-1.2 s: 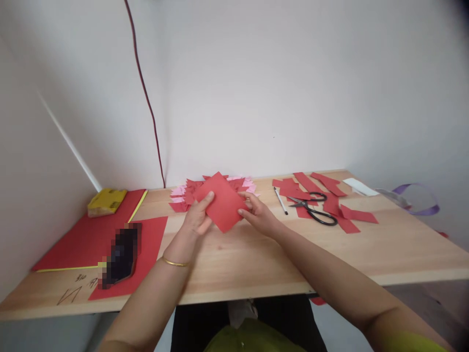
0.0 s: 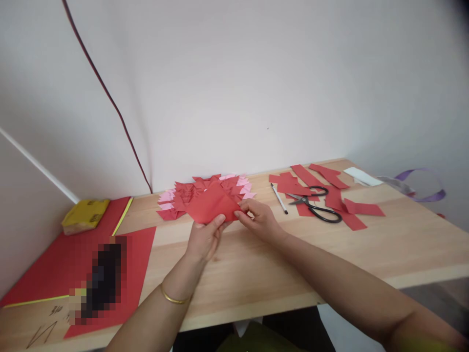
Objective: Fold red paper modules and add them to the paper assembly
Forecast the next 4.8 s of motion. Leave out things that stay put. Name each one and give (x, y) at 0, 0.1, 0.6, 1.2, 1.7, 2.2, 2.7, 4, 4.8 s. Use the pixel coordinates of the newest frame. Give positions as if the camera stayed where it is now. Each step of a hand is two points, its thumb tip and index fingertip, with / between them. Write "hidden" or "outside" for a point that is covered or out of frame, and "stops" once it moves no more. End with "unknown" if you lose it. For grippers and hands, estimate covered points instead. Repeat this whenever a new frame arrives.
red square paper sheet: (214, 205) (213, 205) (219, 209) (221, 212) (218, 215) (219, 241) (215, 231) (217, 221) (218, 230)
left hand: (225, 215)/(217, 199) (222, 214)/(215, 199) (227, 218)/(222, 204) (226, 217)/(223, 206) (206, 210)/(205, 200) (224, 234)/(223, 229) (213, 221)/(209, 218) (212, 214)/(208, 212) (218, 221)/(216, 220)
right hand: (238, 212)/(243, 217) (237, 213)/(240, 210) (238, 211)/(240, 218) (242, 207)/(240, 218) (236, 223)/(243, 227) (238, 240)/(244, 242) (239, 224)/(243, 228) (240, 212)/(240, 214) (240, 224)/(242, 227)

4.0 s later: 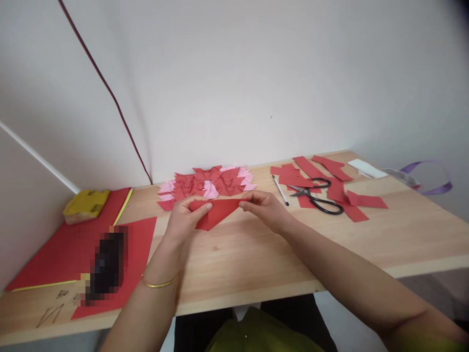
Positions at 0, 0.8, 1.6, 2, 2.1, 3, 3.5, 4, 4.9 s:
red square paper sheet: (217, 211) (218, 221) (223, 224) (224, 195) (223, 195) (226, 222) (231, 221) (232, 221) (230, 225)
left hand: (212, 204)/(208, 203) (218, 211)/(216, 211) (222, 230)/(223, 213) (206, 203)/(215, 199) (225, 211)/(227, 207) (212, 204)/(213, 211) (234, 231)/(244, 229) (235, 241)/(250, 234) (236, 266)/(235, 241)
right hand: (241, 203)/(240, 205) (240, 214)/(242, 217) (237, 216)/(241, 222) (244, 200)/(245, 208) (243, 200)/(244, 208) (241, 213)/(247, 220) (248, 219)/(247, 219) (265, 240)/(254, 237) (255, 244)/(247, 243)

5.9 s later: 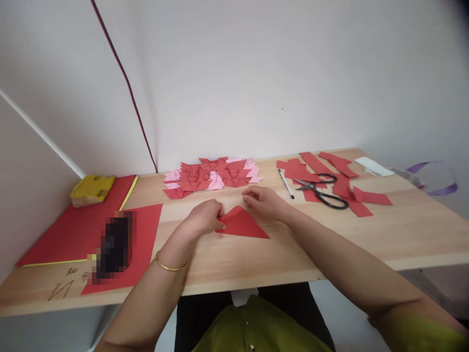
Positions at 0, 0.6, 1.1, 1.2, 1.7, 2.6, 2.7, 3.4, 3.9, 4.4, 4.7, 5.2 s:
red square paper sheet: (240, 224) (236, 203) (239, 198) (239, 198) (240, 197) (239, 196) (239, 196) (236, 187) (233, 186) (231, 184) (234, 187) (242, 191)
left hand: (222, 226)/(219, 219) (227, 202)/(224, 189) (230, 199)/(227, 199) (229, 198)/(227, 198) (229, 197)/(225, 200) (226, 194)/(219, 197) (226, 194)/(220, 196) (229, 195)/(227, 192) (232, 196)/(226, 199) (240, 203)/(237, 203) (226, 192)/(221, 194) (229, 192)/(226, 195)
right hand: (245, 197)/(243, 199) (245, 207)/(241, 204) (246, 197)/(245, 194) (246, 197)/(246, 194) (248, 196)/(244, 192) (250, 193)/(251, 194) (250, 194)/(251, 194) (246, 200)/(240, 193) (245, 207)/(239, 201) (245, 210)/(236, 205) (248, 214)/(240, 210) (253, 189)/(255, 191)

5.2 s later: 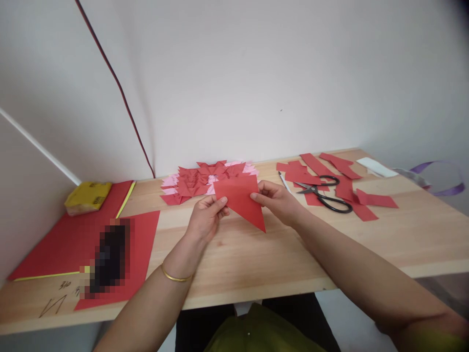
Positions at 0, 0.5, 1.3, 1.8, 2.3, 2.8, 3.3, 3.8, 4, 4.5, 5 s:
red square paper sheet: (242, 198) (243, 198) (243, 207) (244, 206) (248, 212) (247, 214) (245, 215) (246, 216) (246, 216) (253, 224) (248, 224)
left hand: (228, 199)/(225, 201) (231, 202)/(229, 202) (235, 205)/(234, 203) (233, 205)/(233, 203) (224, 199)/(217, 205) (254, 242)/(256, 230) (264, 292)/(266, 242) (261, 292)/(253, 232) (259, 273)/(248, 228) (243, 230)/(234, 227) (236, 224)/(228, 202)
right hand: (253, 195)/(256, 197) (254, 194)/(257, 197) (251, 203)/(242, 196) (254, 201)/(246, 197) (251, 209)/(252, 204) (255, 211)/(253, 198) (253, 224)/(250, 218) (265, 241)/(252, 231) (266, 243)/(253, 233) (278, 264)/(275, 263) (251, 216)/(254, 211)

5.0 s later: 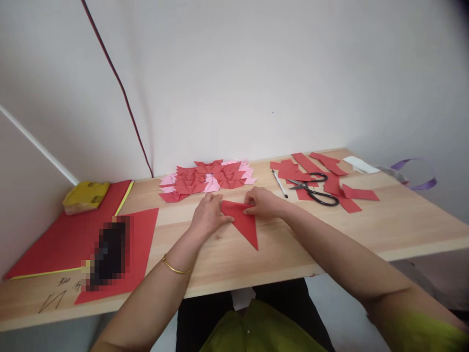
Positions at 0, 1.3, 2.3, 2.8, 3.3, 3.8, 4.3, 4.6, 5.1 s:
red square paper sheet: (243, 219) (237, 195) (235, 194) (229, 183) (223, 187) (227, 189) (233, 190) (237, 195) (241, 197)
left hand: (232, 219)/(225, 199) (228, 200)/(226, 198) (223, 196)/(217, 202) (230, 199)/(226, 202) (224, 193)/(221, 193) stops
right hand: (246, 211)/(249, 206) (246, 195)/(247, 195) (248, 191)/(251, 195) (242, 203)/(244, 205) (241, 210)/(247, 212) (241, 196)/(244, 202) (243, 195)/(239, 194) stops

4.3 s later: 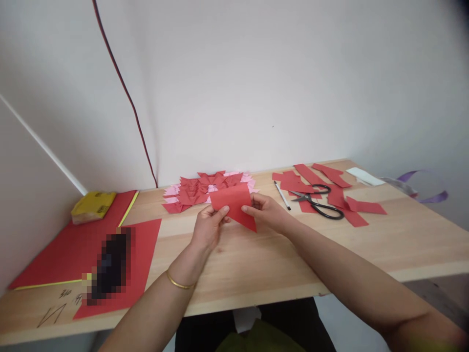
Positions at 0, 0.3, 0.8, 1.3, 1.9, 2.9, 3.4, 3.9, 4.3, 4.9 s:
red square paper sheet: (235, 202) (239, 208) (244, 210) (243, 213) (242, 211) (242, 213) (240, 212) (239, 213) (237, 208) (236, 212)
left hand: (230, 208)/(227, 207) (229, 209)/(228, 209) (229, 208)/(229, 215) (236, 215)/(236, 210) (228, 208)/(222, 218) (233, 212)/(233, 212) (226, 205)/(225, 214) (234, 212)/(237, 213) (234, 213)/(232, 216) (245, 240)/(240, 248)

